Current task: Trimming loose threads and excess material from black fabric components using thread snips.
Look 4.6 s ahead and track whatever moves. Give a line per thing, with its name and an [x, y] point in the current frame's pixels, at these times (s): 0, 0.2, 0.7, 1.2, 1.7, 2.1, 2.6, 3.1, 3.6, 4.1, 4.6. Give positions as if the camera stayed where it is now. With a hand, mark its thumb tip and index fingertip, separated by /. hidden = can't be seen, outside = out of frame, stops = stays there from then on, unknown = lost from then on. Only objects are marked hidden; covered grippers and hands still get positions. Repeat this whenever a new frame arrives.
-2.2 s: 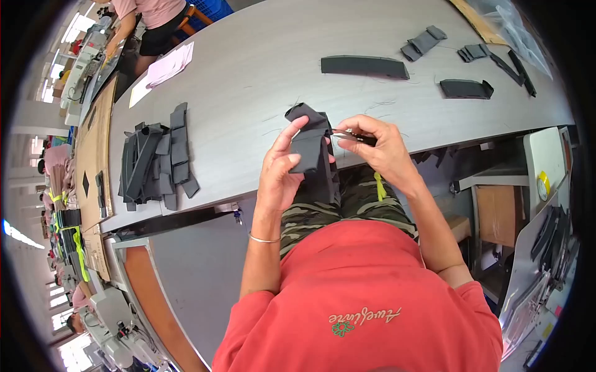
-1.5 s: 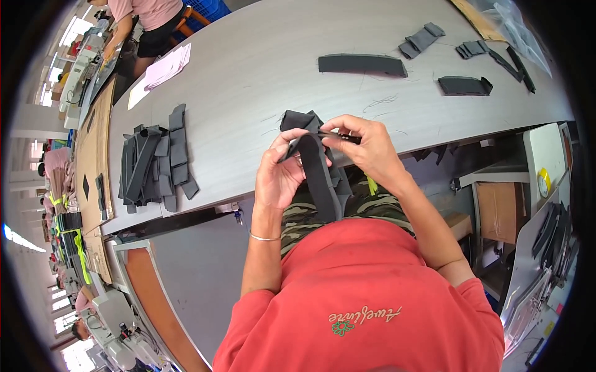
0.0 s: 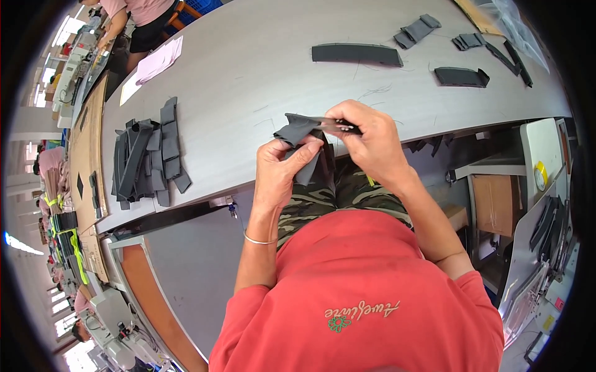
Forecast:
thread snips with neon yellow cord: [339, 126] [353, 131] [337, 149] [344, 129] [375, 92] [357, 140] [373, 116] [351, 113] [362, 123] [322, 144] [366, 127]
black and gray looped fabric strap: [304, 139] [303, 146] [305, 142] [321, 146] [334, 135] [325, 129] [325, 132] [324, 139] [306, 125] [302, 111] [306, 113]
left hand: [312, 145]/[314, 140] [301, 138]/[302, 133] [309, 140]/[310, 137] [322, 148]/[318, 139] [332, 151]/[319, 112] [315, 111]/[325, 119] [313, 115]/[320, 120] [313, 120]/[321, 127] [306, 132]/[290, 125] [307, 134]/[293, 135] [315, 135]/[300, 136]
right hand: [336, 132]/[330, 120] [341, 139]/[341, 124] [336, 151]/[337, 145] [336, 138]/[332, 109] [354, 98]/[350, 93] [352, 139]/[341, 127] [365, 128]/[357, 111] [362, 115]/[356, 108] [359, 129]/[348, 116] [331, 143]/[325, 140] [337, 129]/[335, 124]

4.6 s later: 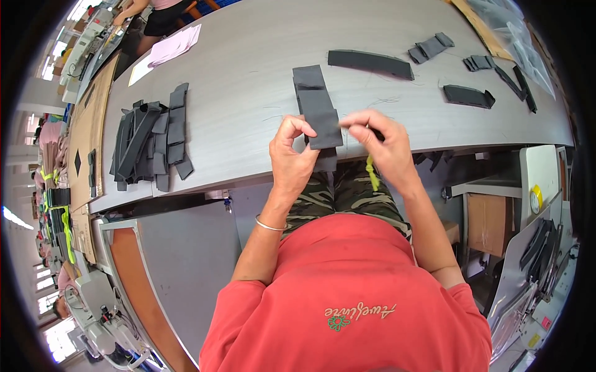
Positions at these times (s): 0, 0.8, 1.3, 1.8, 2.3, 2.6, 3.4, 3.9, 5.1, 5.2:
thread snips with neon yellow cord: [374, 133] [346, 153] [355, 133] [353, 131] [348, 131] [346, 132] [378, 99] [400, 77] [373, 117] [360, 129]
black and gray looped fabric strap: [318, 113] [329, 120] [328, 115] [336, 111] [339, 108] [342, 108] [344, 122] [358, 119] [322, 137] [319, 128]
left hand: [323, 136]/[309, 135] [308, 127]/[312, 121] [310, 130]/[310, 121] [322, 138]/[318, 126] [326, 139]/[321, 130] [327, 141]/[323, 132] [328, 149]/[325, 139] [337, 142]/[332, 130] [302, 100]/[297, 109] [300, 97]/[295, 105]
right hand: [347, 132]/[345, 126] [344, 156]/[337, 148] [352, 139]/[351, 126] [349, 137]/[349, 125] [344, 135]/[346, 126] [340, 136]/[341, 125] [360, 101]/[368, 89] [378, 79]/[380, 81] [358, 123]/[357, 108] [343, 142]/[349, 112]

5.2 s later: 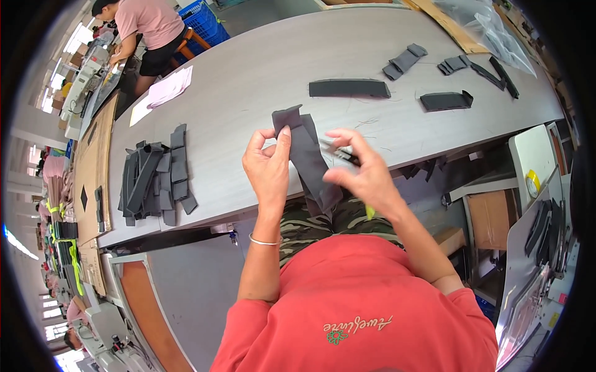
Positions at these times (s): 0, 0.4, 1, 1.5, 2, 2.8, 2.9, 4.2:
thread snips with neon yellow cord: [343, 153] [357, 133] [341, 147] [350, 169] [342, 173] [331, 172] [331, 172] [355, 135]
black and gray looped fabric strap: [306, 156] [337, 146] [314, 160] [320, 164] [319, 166] [317, 168] [317, 168] [290, 149]
left hand: [286, 131]/[282, 138] [287, 126]/[292, 119] [319, 139]/[305, 129] [326, 145]/[314, 137] [322, 145]/[313, 138] [319, 148]/[312, 140] [319, 148]/[312, 140] [269, 129]/[270, 131]
right hand: [328, 167]/[331, 139] [350, 146]/[340, 118] [327, 155]/[325, 137] [352, 172]/[349, 166] [347, 172]/[347, 170] [333, 173]/[333, 169] [333, 173]/[332, 169] [357, 145]/[354, 130]

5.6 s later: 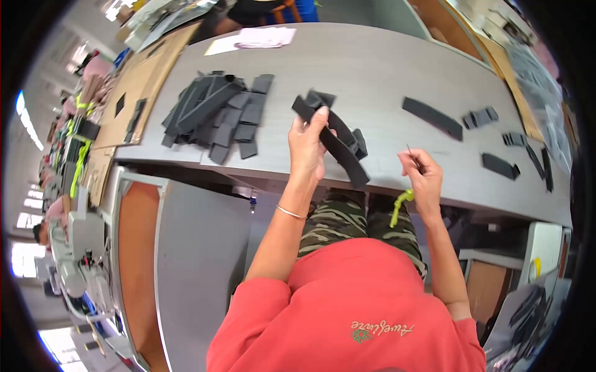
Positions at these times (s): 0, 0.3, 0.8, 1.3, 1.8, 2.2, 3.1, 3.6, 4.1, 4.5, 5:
thread snips with neon yellow cord: [415, 161] [433, 136] [431, 134] [425, 139] [444, 161] [425, 151] [403, 156] [413, 161] [389, 161] [391, 163] [397, 166]
black and gray looped fabric strap: [333, 137] [228, 69] [191, 111] hidden hidden hidden hidden hidden hidden hidden hidden
black and gray looped fabric strap: [433, 117] [433, 117] [425, 122] [414, 123] [389, 129] [386, 131] [366, 137] [357, 128] [360, 138] [372, 141] [376, 143]
left hand: [314, 109]/[315, 111] [241, 75]/[213, 59] [204, 101]/[187, 92] [389, 141]/[387, 129] [379, 115]/[385, 114] [378, 114]/[384, 115] [352, 119]/[370, 119] [334, 112]/[362, 115] [337, 120]/[366, 120] [350, 120]/[379, 123] [355, 121]/[383, 124]
right hand: [399, 156]/[398, 158] [424, 134]/[424, 127] [434, 138]/[435, 124] [421, 138]/[423, 127] [435, 165]/[440, 152] [425, 156]/[427, 145] [406, 158]/[407, 155] [405, 163]/[404, 149] [390, 164]/[388, 155] [394, 167]/[393, 159] [398, 170]/[398, 161]

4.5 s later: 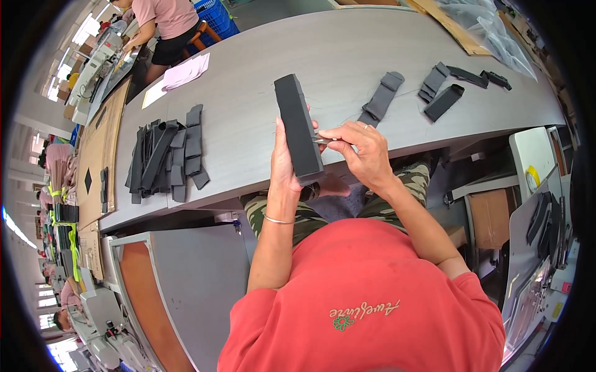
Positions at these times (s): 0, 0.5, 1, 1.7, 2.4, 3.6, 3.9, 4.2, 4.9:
thread snips with neon yellow cord: [327, 139] [334, 140] [340, 125] [340, 111] [337, 106] [324, 138] [338, 129] [345, 102] [360, 88]
black and gray looped fabric strap: [299, 127] [303, 127] [311, 129] [312, 130] [312, 124] [307, 125] [309, 133] [319, 140] [326, 133]
left hand: [274, 117]/[305, 107] [278, 116]/[309, 106] [287, 116]/[320, 118] [289, 120]/[322, 122] [291, 116]/[320, 120] [291, 115]/[309, 114] [296, 120]/[307, 117] [309, 127]/[318, 123] [316, 139]/[323, 121]
right hand: [331, 142]/[327, 134] [337, 143]/[333, 134] [342, 127]/[338, 117] [341, 112]/[337, 101] [338, 109]/[336, 99] [324, 142]/[327, 136] [330, 131]/[330, 126] [334, 106]/[333, 86] [343, 92]/[342, 88]

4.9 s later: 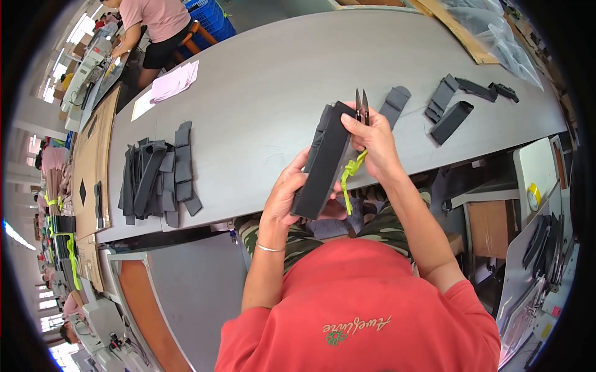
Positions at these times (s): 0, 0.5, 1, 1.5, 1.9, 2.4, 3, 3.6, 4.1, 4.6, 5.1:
thread snips with neon yellow cord: [362, 109] [383, 106] [382, 127] [366, 92] [333, 120] [301, 187] [336, 135] [342, 112] [351, 151] [340, 170] [335, 176]
black and gray looped fabric strap: [323, 160] [318, 140] [312, 131] [321, 151] [283, 150] [273, 145] [293, 158] [307, 161] [303, 165] [307, 167] [308, 173]
left hand: [312, 169]/[321, 144] [262, 158]/[286, 139] [271, 154]/[262, 128] [318, 190]/[312, 159] [303, 173]/[302, 161] [290, 163]/[286, 149] [304, 188]/[286, 148] [302, 197]/[302, 181] [298, 185]/[298, 168] [298, 189]/[300, 168] [298, 192]/[303, 175]
right hand: [344, 114]/[342, 108] [362, 110]/[367, 107] [363, 127]/[369, 122] [347, 101]/[346, 96] [322, 129]/[316, 109] [305, 189]/[295, 181] [318, 142]/[319, 138] [324, 123]/[322, 122] [336, 159]/[331, 144] [335, 175]/[333, 166] [333, 180]/[335, 173]

